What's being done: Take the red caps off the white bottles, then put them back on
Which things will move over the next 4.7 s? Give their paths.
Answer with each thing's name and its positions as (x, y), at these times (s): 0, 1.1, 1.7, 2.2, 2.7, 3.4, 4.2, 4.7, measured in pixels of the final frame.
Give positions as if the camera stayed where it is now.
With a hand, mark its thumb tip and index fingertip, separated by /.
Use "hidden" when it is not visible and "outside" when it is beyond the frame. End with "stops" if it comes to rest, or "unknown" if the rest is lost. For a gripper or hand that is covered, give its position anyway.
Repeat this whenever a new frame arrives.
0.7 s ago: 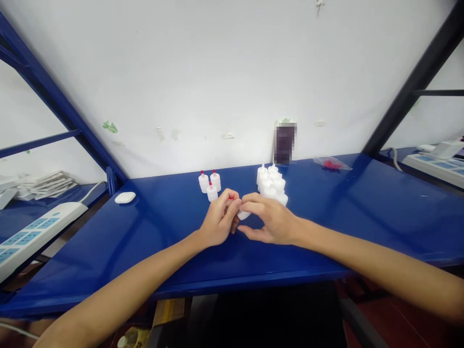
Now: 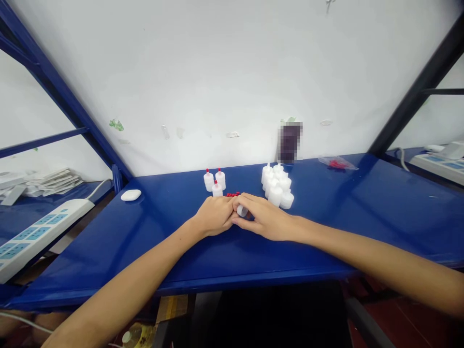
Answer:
white nozzle lid: (241, 210) (295, 187) (287, 192) hidden hidden hidden hidden hidden
white nozzle lid: (218, 189) (218, 189) (218, 189) (231, 202) (258, 233) (257, 228) (289, 187) (288, 189)
small red cap: (216, 182) (216, 182) (215, 183) (221, 197) hidden hidden hidden hidden
left hand: (239, 213)/(233, 214) (236, 205)/(232, 204) (215, 186)/(213, 182) (228, 200)/(227, 197) (252, 228)/(248, 230) (255, 231)/(246, 228) (228, 199)/(230, 190) (214, 190)/(221, 185)
right hand: (234, 221)/(238, 217) (299, 195)/(291, 193) (291, 196)/(292, 185) (269, 230)/(274, 230) (257, 225)/(257, 222) (247, 239)/(254, 231) (299, 190)/(291, 189) (302, 193)/(292, 193)

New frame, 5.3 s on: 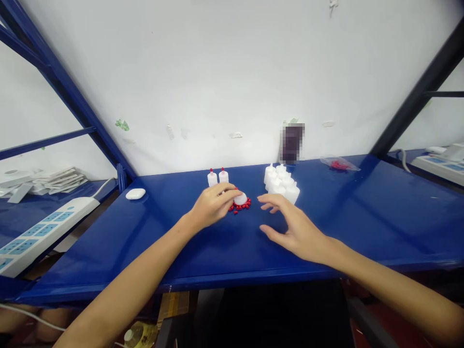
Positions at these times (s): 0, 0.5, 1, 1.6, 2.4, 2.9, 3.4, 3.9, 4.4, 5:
white nozzle lid: (240, 198) (261, 218) (257, 221) (276, 217) (278, 212) stops
white nozzle lid: hidden (222, 192) (222, 192) (222, 192) (222, 192) (222, 192) (221, 195) (239, 202) (255, 211) (253, 216)
left hand: (232, 196)/(241, 194) (251, 216)/(250, 218) (246, 218)/(247, 220) (224, 195)/(223, 199) (221, 193)/(225, 191) (220, 193)/(225, 190) (216, 193)/(225, 191) (231, 199)/(239, 199) (247, 214)/(248, 210) (252, 219)/(242, 216)
right hand: (264, 227)/(257, 202) (260, 216)/(255, 218) (256, 219)/(252, 223) (279, 226)/(271, 223) (286, 229)/(277, 220) (287, 229)/(278, 216) (288, 230)/(281, 220) (266, 233)/(254, 213) (248, 221)/(250, 204) (239, 227)/(249, 218)

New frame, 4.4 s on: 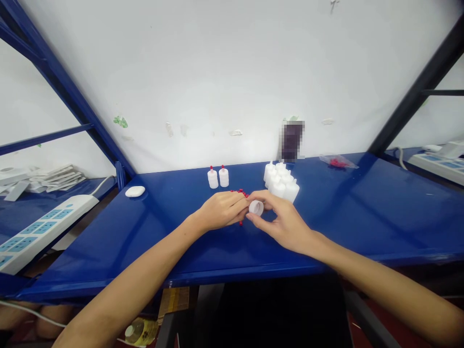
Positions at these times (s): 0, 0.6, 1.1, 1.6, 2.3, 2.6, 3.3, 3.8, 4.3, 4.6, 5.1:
white nozzle lid: (256, 208) (253, 213) (278, 244) (289, 247) (289, 201) (286, 201) (280, 204) hidden hidden hidden hidden
white nozzle lid: (212, 174) (212, 174) (212, 174) (212, 174) (212, 174) (213, 175) (244, 191) (272, 228) (272, 230) (281, 219) (260, 224)
small red cap: (212, 167) (212, 167) (212, 167) (212, 167) hidden hidden hidden hidden hidden (270, 213) hidden
left hand: (248, 211)/(248, 207) (252, 216)/(242, 213) (238, 205)/(230, 207) (248, 217)/(232, 214) (212, 178)/(216, 169) (209, 175)/(215, 168) (237, 194)/(240, 192) (267, 233)/(257, 228) (248, 217)/(241, 217) (247, 213)/(251, 207) (257, 225)/(252, 224)
right hand: (249, 217)/(250, 201) (240, 223)/(249, 215) (285, 211)/(282, 214) (296, 259)/(275, 246) (287, 209)/(289, 199) (284, 208)/(290, 202) (280, 207)/(283, 201) (275, 234)/(268, 215) (256, 233)/(272, 236) (275, 223)/(276, 228) (253, 232)/(257, 231)

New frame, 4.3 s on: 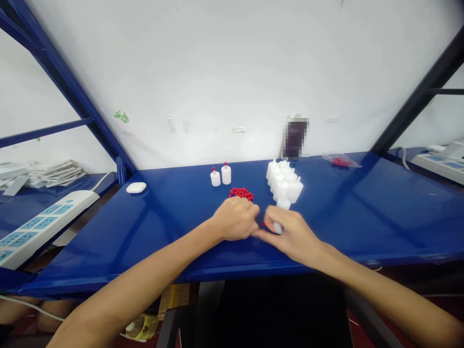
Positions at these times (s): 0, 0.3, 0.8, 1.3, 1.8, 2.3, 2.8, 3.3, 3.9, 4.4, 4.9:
white nozzle lid: (277, 227) (286, 217) (264, 221) (292, 210) (287, 197) (285, 198) hidden hidden hidden hidden hidden
white nozzle lid: (215, 176) (215, 176) (215, 176) (215, 176) (215, 176) (217, 176) (251, 196) (271, 215) (300, 191) (297, 189) hidden
white nozzle lid: hidden hidden hidden hidden hidden hidden (217, 178) (217, 178) (217, 178) (218, 180) (259, 204)
left hand: (251, 214)/(244, 214) (251, 210)/(254, 205) (260, 222)/(255, 221) (223, 189)/(223, 190) (222, 186)/(225, 188) (216, 176)/(220, 172) (241, 195)/(246, 192) (256, 225)/(256, 227) (237, 199)/(240, 194) (217, 181)/(221, 178) (247, 205)/(260, 203)
right hand: (260, 230)/(277, 233) (280, 221)/(281, 225) (257, 229)/(261, 228) (294, 215)/(290, 217) (289, 205)/(287, 193) (296, 219)/(287, 218) (245, 205)/(245, 191) (241, 226)/(266, 217) (305, 199)/(297, 192) (301, 199)/(295, 196) (252, 213)/(254, 193)

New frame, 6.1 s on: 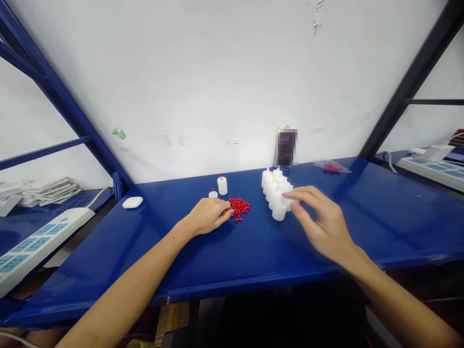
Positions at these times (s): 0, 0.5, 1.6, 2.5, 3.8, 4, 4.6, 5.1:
white nozzle lid: (213, 194) hidden (263, 230) (304, 217) (293, 216) stops
white nozzle lid: (222, 181) (222, 181) (222, 181) (222, 181) (254, 225) (254, 228) (254, 236) (252, 233)
small red cap: (221, 175) (221, 175) (221, 175) (221, 175) hidden hidden (264, 238) hidden
left hand: (234, 212)/(226, 219) (223, 196)/(221, 190) (256, 236)/(248, 241) (232, 214)/(233, 216) (254, 225)/(257, 217) (254, 232)/(258, 218) (259, 245)/(260, 228) (259, 244)/(259, 234)
right hand: (290, 206)/(281, 205) (286, 204)/(280, 194) (256, 239)/(259, 239) (304, 219)/(299, 216) (257, 240)/(249, 221) (254, 241)/(251, 229) (268, 234)/(263, 231) (261, 233)/(256, 239)

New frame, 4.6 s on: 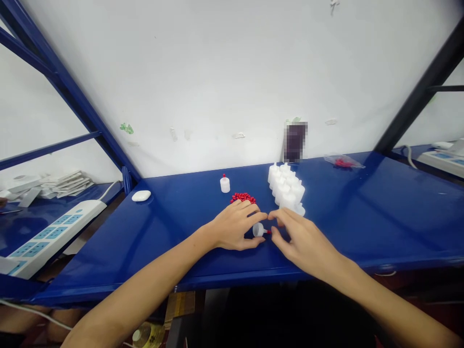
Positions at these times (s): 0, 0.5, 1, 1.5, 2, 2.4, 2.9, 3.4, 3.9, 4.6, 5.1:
white nozzle lid: (259, 230) (257, 227) (244, 218) (210, 204) (235, 204) (241, 207) (244, 210) (250, 214) (299, 192) (299, 207) hidden
white nozzle lid: (225, 183) (225, 183) (225, 183) (225, 183) (225, 183) (225, 183) (225, 183) (225, 183) (225, 183) (225, 184) (247, 214)
small red cap: (224, 175) (224, 175) (224, 175) (224, 175) (224, 175) (224, 175) (224, 175) (224, 175) (224, 175) (224, 175) (259, 211)
left hand: (264, 239)/(265, 222) (264, 238)/(264, 228) (260, 228)/(245, 217) (219, 203)/(207, 204) (244, 204)/(245, 206) (250, 210)/(250, 211) (255, 217)/(252, 214) (264, 223)/(254, 204) (233, 188)/(233, 190) (226, 185)/(229, 180) (250, 224)/(253, 224)
right hand: (274, 228)/(269, 225) (266, 227)/(261, 233) (251, 220)/(249, 226) (239, 199)/(240, 202) (251, 212)/(245, 205) (250, 216)/(252, 213) (251, 223)/(258, 220) (260, 207)/(262, 206) (309, 192)/(312, 193) (306, 197)/(310, 197) (268, 217)/(264, 214)

